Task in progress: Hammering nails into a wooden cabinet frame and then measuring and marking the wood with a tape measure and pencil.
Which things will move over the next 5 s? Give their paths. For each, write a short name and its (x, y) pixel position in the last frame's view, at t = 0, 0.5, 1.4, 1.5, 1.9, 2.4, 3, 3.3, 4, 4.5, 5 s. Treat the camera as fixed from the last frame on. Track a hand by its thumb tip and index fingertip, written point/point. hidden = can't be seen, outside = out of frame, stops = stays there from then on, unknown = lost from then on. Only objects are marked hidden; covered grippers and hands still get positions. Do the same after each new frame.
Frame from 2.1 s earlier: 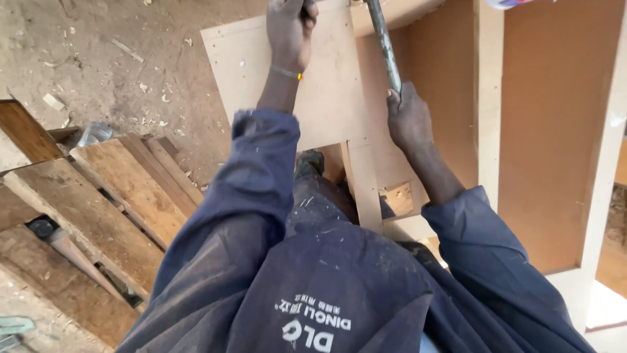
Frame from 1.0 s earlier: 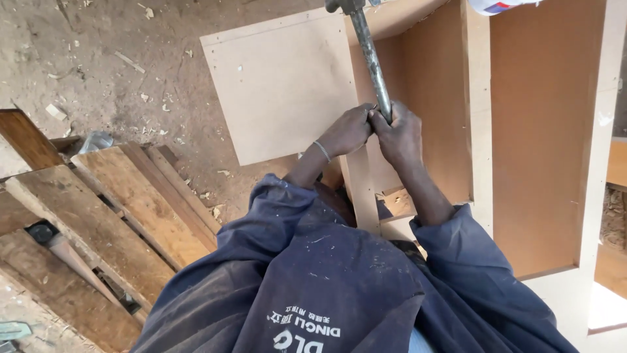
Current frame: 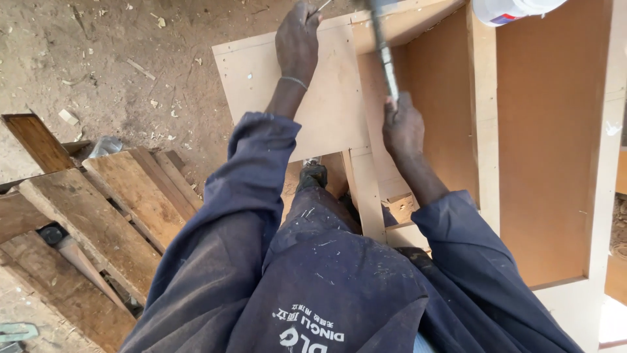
metal claw hammer: (386, 61) (412, 62) (414, 158) (416, 173) (435, 223) (498, 264) (496, 262) (494, 268) (495, 263) (487, 282) (253, 192)
bunch of nails: (321, 7) (343, 20) (323, 83) (320, 90) (311, 120) (342, 231) (353, 240) (348, 239) (345, 235) (379, 252) (264, 205)
left hand: (319, 16)/(315, 23) (330, 17)/(324, 22) (306, 6)/(307, 4) (304, 4)/outside (308, 120)/(315, 125) (345, 227)/(343, 224) (355, 234)/(359, 229) (351, 225)/(356, 220) (347, 222)/(348, 215) (375, 238)/(385, 230) (249, 187)/(259, 178)
right hand: (391, 97)/(394, 108) (410, 89)/(401, 111) (414, 193)/(404, 210) (416, 210)/(407, 224) (430, 260)/(423, 263) (486, 289)/(492, 291) (488, 285)/(494, 284) (488, 288)/(494, 287) (489, 286)/(494, 283) (423, 304)/(433, 304) (242, 232)/(258, 238)

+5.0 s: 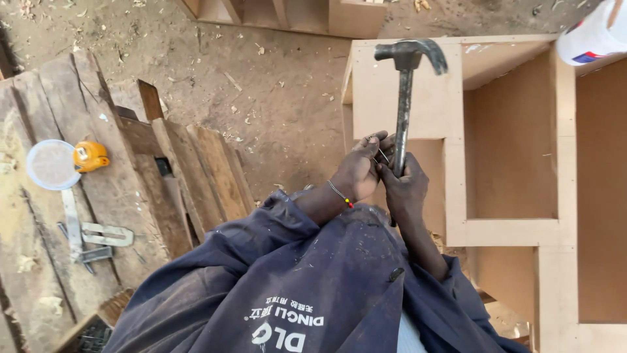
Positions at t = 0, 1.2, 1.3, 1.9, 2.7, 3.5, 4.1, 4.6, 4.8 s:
metal claw hammer: (403, 123) outside outside outside outside (590, 33) (312, 25) (59, 119) (31, 141)
bunch of nails: (382, 157) (344, 25) outside outside outside hidden hidden hidden hidden
white glue tub with wooden stick: (593, 39) (593, 39) (593, 39) (593, 39) (593, 39) (580, 40) (353, 64) (108, 152) (85, 173)
left hand: (376, 138)/(384, 133) (344, 35)/(351, 33) (337, 4)/(349, 8) outside outside outside outside (486, 23)/(485, 31) (483, 25)/(486, 30)
right hand: (379, 160)/(390, 168) (354, 11)/(357, 20) outside/(352, 1) outside outside (595, 11)/(579, 15) (343, 36)/(322, 31) (86, 138)/(69, 133) (67, 165)/(58, 158)

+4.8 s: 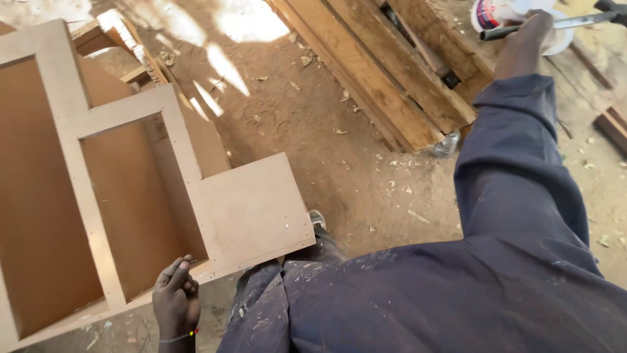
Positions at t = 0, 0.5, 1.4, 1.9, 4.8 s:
metal claw hammer: (566, 23) (481, 97) outside outside (187, 305)
left hand: (186, 266)/(182, 263) (189, 249)/(191, 242) (178, 269)/(181, 260) (140, 320)/(143, 317) unknown
right hand: (527, 16)/(538, 21) (472, 81)/(476, 86) outside outside (168, 312)/(162, 305)

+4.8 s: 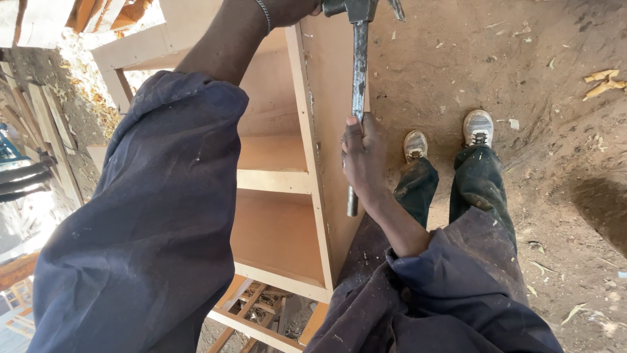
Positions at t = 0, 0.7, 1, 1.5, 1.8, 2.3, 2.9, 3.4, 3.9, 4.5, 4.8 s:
metal claw hammer: (360, 88) (359, 89) (361, 91) (357, 78) (350, 70) (409, 55) (365, 60) (347, 82) (367, 74) (359, 95) (505, 144)
right hand: (356, 120)/(345, 128) (353, 118)/(349, 135) (364, 117)/(358, 133) (360, 111)/(357, 129) (353, 112)/(352, 134) (379, 115)/(366, 124) (356, 110)/(350, 128) (344, 121)/(344, 139) (362, 114)/(359, 130) (380, 104)/(387, 124) (500, 97)/(522, 96)

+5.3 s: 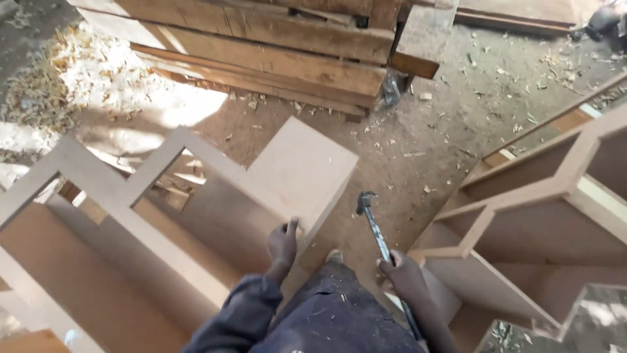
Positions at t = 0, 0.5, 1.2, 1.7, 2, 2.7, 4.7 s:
metal claw hammer: (381, 243) (430, 163) outside outside stops
yellow tape measure: hidden outside outside outside outside outside (393, 112)
left hand: (294, 216)/(295, 235) (254, 187)/(251, 186) (340, 114)/(335, 113) (342, 17)/(343, 12) outside (383, 4)/(381, 5) (387, 110)/(374, 109)
right hand: (378, 256)/(383, 263) (423, 177)/(428, 187) (446, 5)/(451, 1) outside outside outside (372, 68)/(363, 66)

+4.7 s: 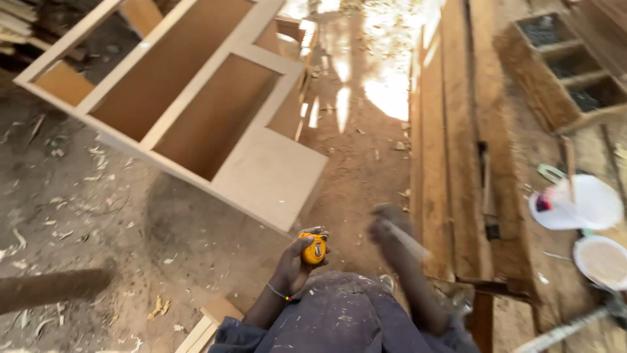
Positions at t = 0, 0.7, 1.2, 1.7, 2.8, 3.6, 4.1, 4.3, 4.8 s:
yellow tape measure: (312, 248) (213, 215) (130, 171) (161, 122) (187, 135) (181, 136) stops
blue-grey pencil: (404, 238) (231, 226) (147, 173) (166, 132) (189, 143) (190, 142) (191, 144) stops
left hand: (313, 239)/(321, 229) (208, 212)/(219, 212) (129, 177)/(135, 178) (89, 144)/(91, 145) (95, 90)/(101, 102) (94, 98)/(99, 111) (97, 106)/(104, 115) stops
right hand: (381, 226)/(381, 215) (206, 229)/(207, 205) (118, 181)/(125, 166) (158, 122)/(178, 120) (187, 135)/(203, 134) (185, 133)/(199, 137) stops

